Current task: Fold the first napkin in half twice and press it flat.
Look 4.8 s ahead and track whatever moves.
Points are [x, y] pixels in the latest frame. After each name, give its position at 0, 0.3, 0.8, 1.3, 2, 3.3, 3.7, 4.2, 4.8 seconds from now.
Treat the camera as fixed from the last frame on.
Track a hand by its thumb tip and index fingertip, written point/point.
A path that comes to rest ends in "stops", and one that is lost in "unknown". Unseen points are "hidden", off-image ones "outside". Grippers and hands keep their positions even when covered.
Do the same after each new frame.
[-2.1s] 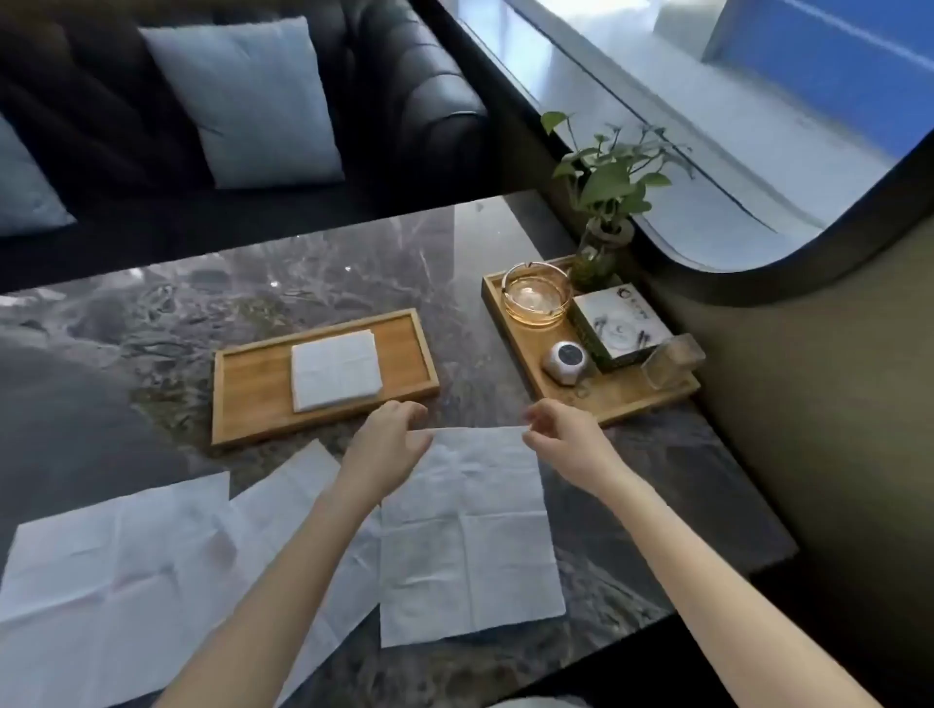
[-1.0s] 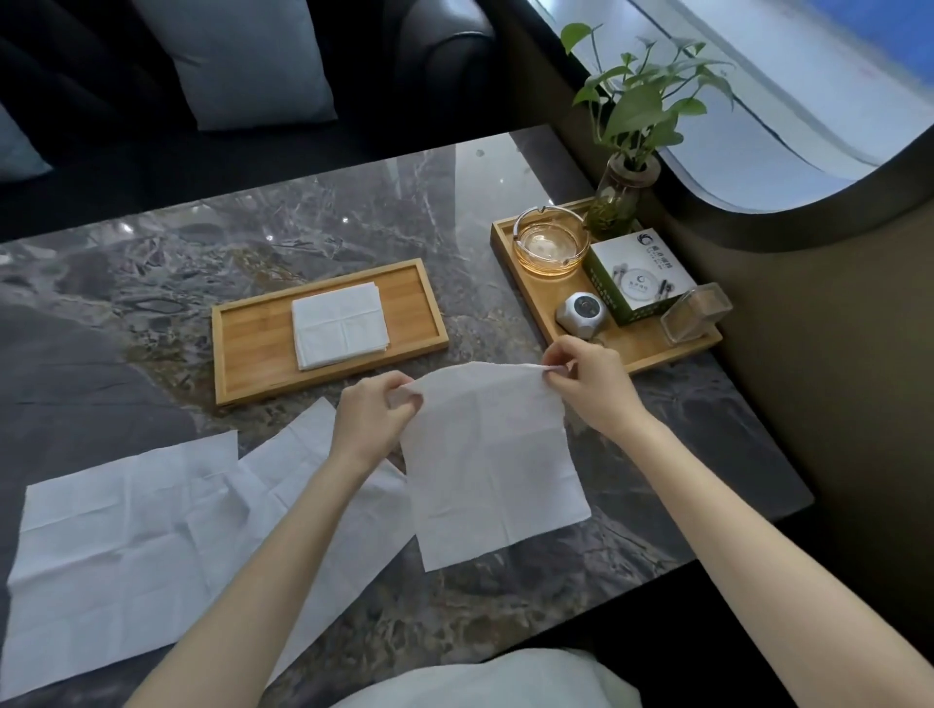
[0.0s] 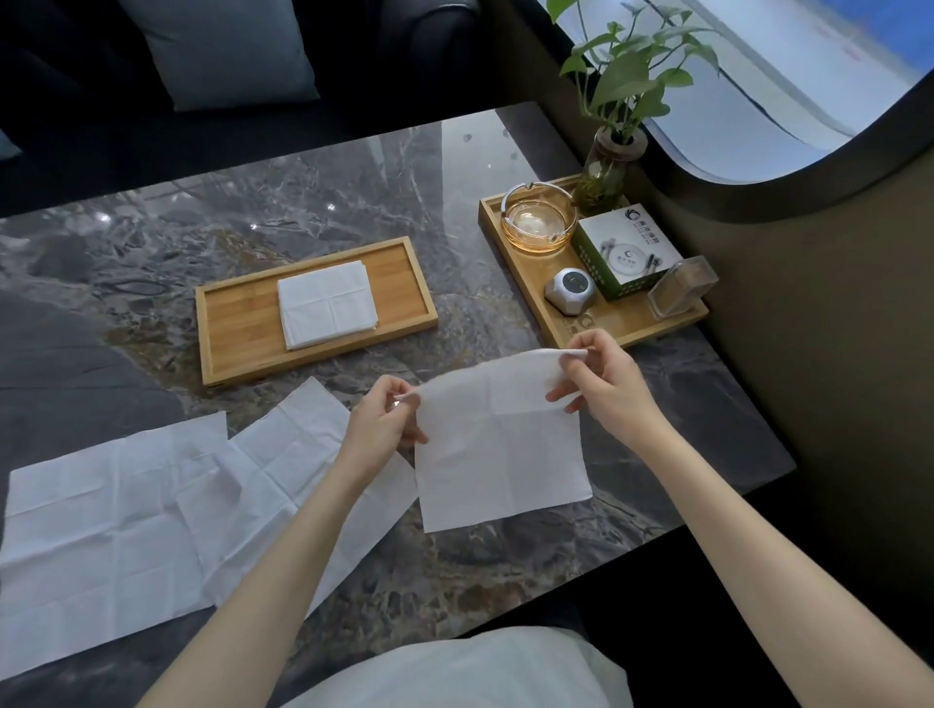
white paper napkin: [501, 438] [500, 443] [497, 453] [495, 456] [489, 448] [503, 460] [499, 464] [520, 442] [508, 405]
left hand: [412, 392]/[417, 399] [414, 394]/[418, 403] [416, 451]/[415, 444] [406, 504]/[413, 492] [479, 471]/[464, 417] [529, 410]/[534, 397] [548, 398]/[550, 394] [527, 368]/[524, 358] [475, 436]/[489, 428]
right hand: [563, 353]/[564, 353] [559, 366]/[563, 369] [577, 434]/[574, 431] [589, 473]/[579, 467] [505, 455]/[513, 405] [588, 471]/[583, 470] [568, 477]/[570, 482] [582, 402]/[582, 396] [571, 431]/[561, 418]

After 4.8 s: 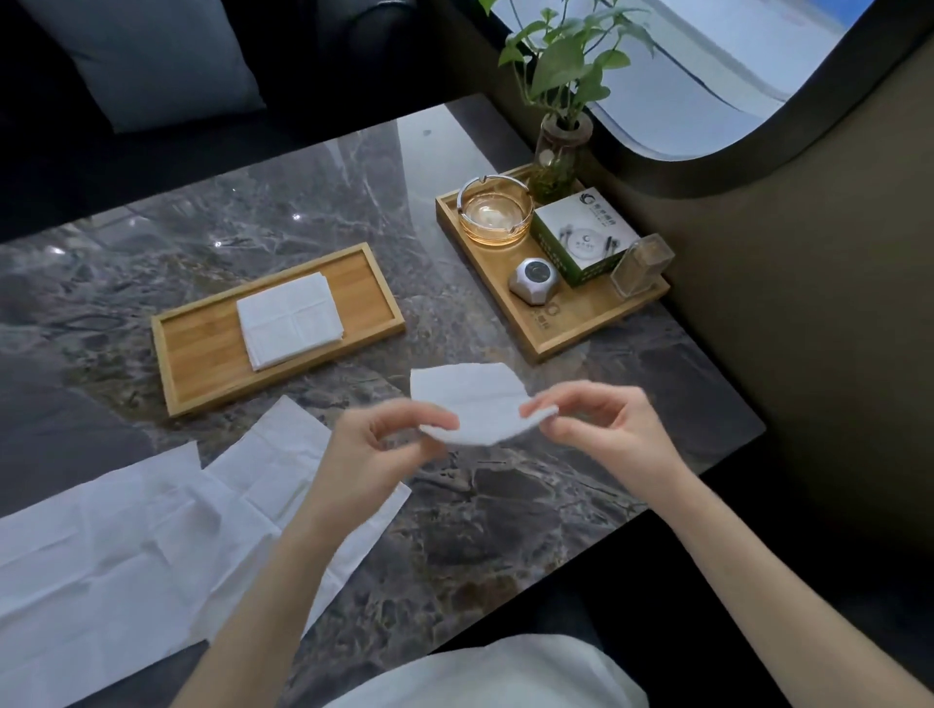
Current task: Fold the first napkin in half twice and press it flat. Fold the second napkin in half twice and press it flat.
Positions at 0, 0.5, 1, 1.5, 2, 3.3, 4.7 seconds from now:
white paper napkin: [474, 404] [471, 450] [467, 449] [468, 445] [466, 442] [470, 401] [470, 401]
white paper napkin: [270, 511] [270, 511] [270, 511] [270, 511] [270, 511] [271, 541] [215, 558]
left hand: [445, 439]/[458, 430] [438, 448]/[443, 449] [428, 436]/[414, 423] [455, 473]/[438, 435] [466, 506]/[447, 469] [269, 441]/[267, 417] [199, 487]/[195, 484]
right hand: [538, 423]/[529, 411] [517, 426]/[510, 432] [511, 410]/[508, 386] [494, 448]/[501, 412] [496, 503]/[500, 461] [380, 493]/[389, 478] [341, 425]/[334, 419]

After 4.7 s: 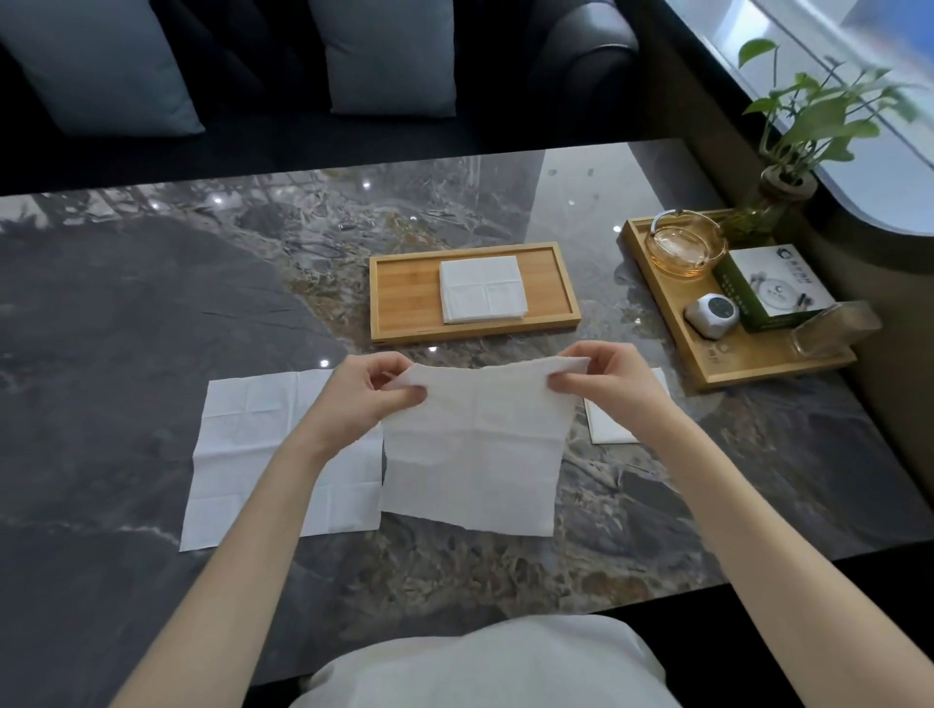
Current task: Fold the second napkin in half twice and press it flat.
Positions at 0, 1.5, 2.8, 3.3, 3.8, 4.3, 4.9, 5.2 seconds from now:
white paper napkin: [476, 442] [482, 442] [483, 447] [495, 449] [490, 454] [535, 379] [501, 469] [498, 468]
left hand: [429, 392]/[430, 388] [475, 439]/[469, 396] [444, 455]/[418, 411] [535, 403]/[534, 398] [535, 388]/[533, 391] [512, 334]/[517, 326] [474, 495]/[487, 484] [462, 440]/[469, 434]
right hand: [548, 381]/[547, 373] [481, 431]/[489, 389] [560, 500]/[559, 467] [557, 487]/[570, 481] [562, 467]/[564, 477] [583, 350]/[591, 333] [549, 490]/[545, 488] [529, 446]/[534, 439]

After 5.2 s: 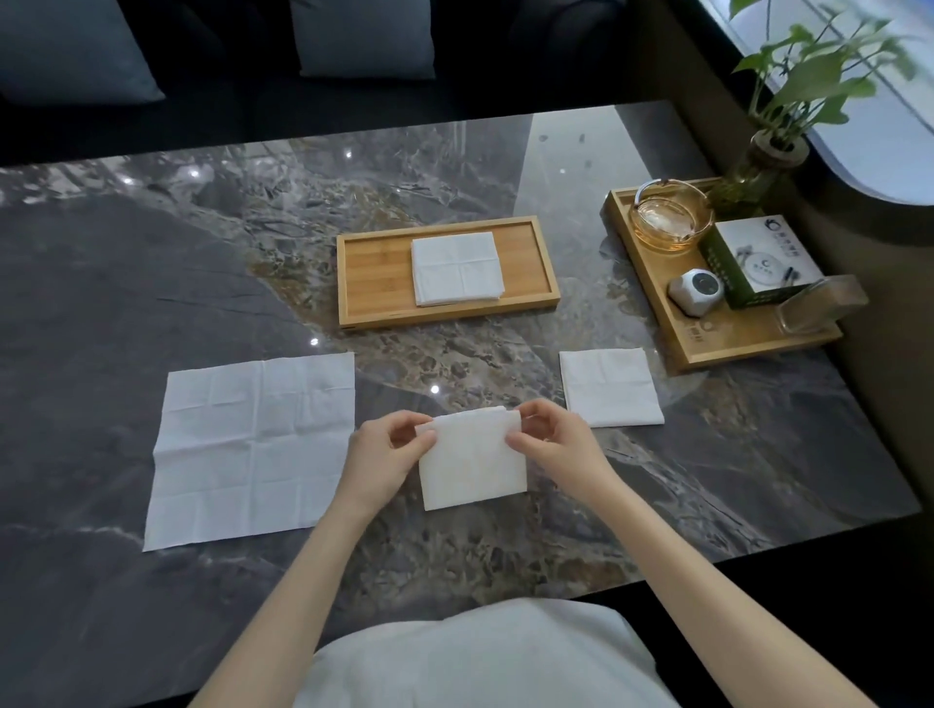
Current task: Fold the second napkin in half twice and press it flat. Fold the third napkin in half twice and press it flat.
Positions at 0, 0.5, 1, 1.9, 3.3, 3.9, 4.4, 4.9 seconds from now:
white paper napkin: [471, 458] [465, 454] [464, 456] [476, 393] [474, 386] stops
left hand: [434, 430]/[441, 424] [440, 443]/[438, 418] [433, 486]/[421, 441] [462, 432]/[453, 385] [244, 416]/[227, 384] [305, 383]/[305, 345] [221, 391]/[216, 375] [169, 401]/[170, 388]
right hand: [504, 434]/[508, 427] [480, 437]/[480, 412] [488, 472]/[494, 420] [497, 447]/[500, 402] [343, 381]/[343, 377] [303, 388]/[299, 363] [362, 411]/[355, 416] [344, 351]/[343, 357]

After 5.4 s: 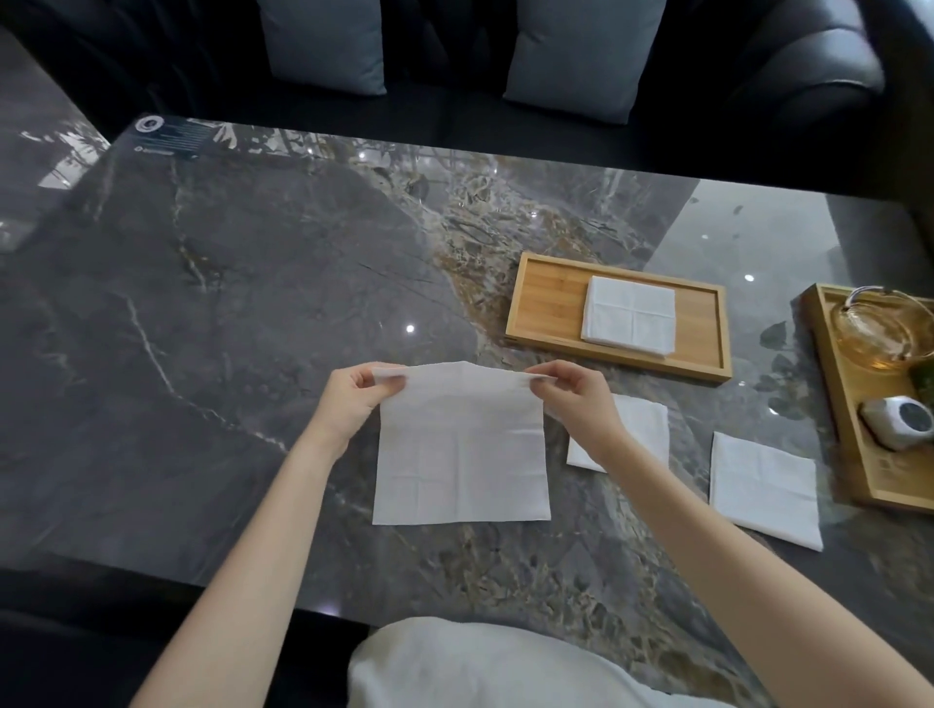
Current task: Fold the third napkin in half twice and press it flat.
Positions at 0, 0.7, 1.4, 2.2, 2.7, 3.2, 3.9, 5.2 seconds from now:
white paper napkin: [461, 442] [462, 476] [469, 475] [472, 476] [477, 479] [477, 477] [499, 370] [477, 426]
left hand: [406, 382]/[413, 373] [368, 503]/[403, 488] [422, 474]/[406, 440] [425, 478]/[404, 430] [515, 416]/[518, 411] [508, 413]/[507, 418] [448, 366]/[450, 351] [465, 456]/[462, 420]
right hand: [532, 379]/[523, 379] [538, 506]/[520, 500] [521, 474]/[535, 427] [554, 545]/[552, 497] [550, 512]/[549, 507] [554, 490]/[545, 494] [521, 378]/[523, 369] [467, 451]/[470, 410]

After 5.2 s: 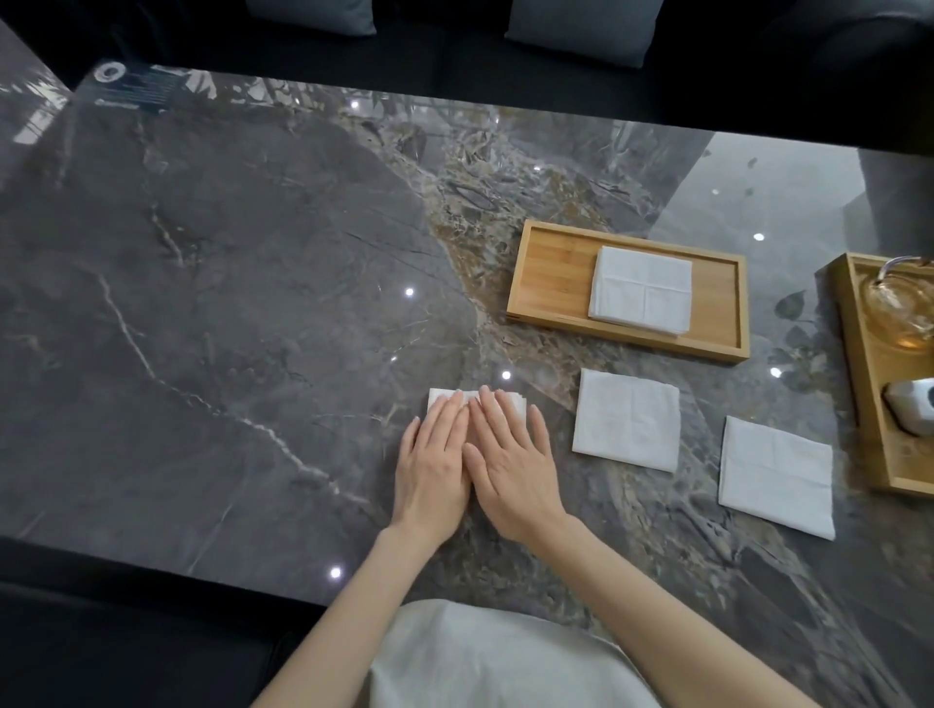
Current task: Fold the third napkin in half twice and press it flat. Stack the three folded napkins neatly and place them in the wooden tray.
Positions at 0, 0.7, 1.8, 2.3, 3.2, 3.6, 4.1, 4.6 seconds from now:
white paper napkin: [628, 419] [628, 419] [628, 419] hidden hidden hidden [645, 430] [756, 464]
white paper napkin: [476, 416] [476, 436] [579, 493] [635, 421] [629, 418] [626, 420] [649, 430] [763, 465]
left hand: [463, 444]/[461, 405] [460, 501]/[451, 455] [556, 442]/[563, 450] [596, 391]/[603, 395] [593, 375]/[579, 354] [597, 377]/[591, 354] [624, 401]/[621, 397] [767, 432]/[763, 422]
right hand: [466, 441]/[469, 396] [498, 510]/[493, 461] [625, 468]/[606, 471] [670, 413]/[665, 427] [685, 402]/[701, 382] [668, 399]/[669, 374] [689, 414]/[691, 414] [792, 469]/[760, 450]

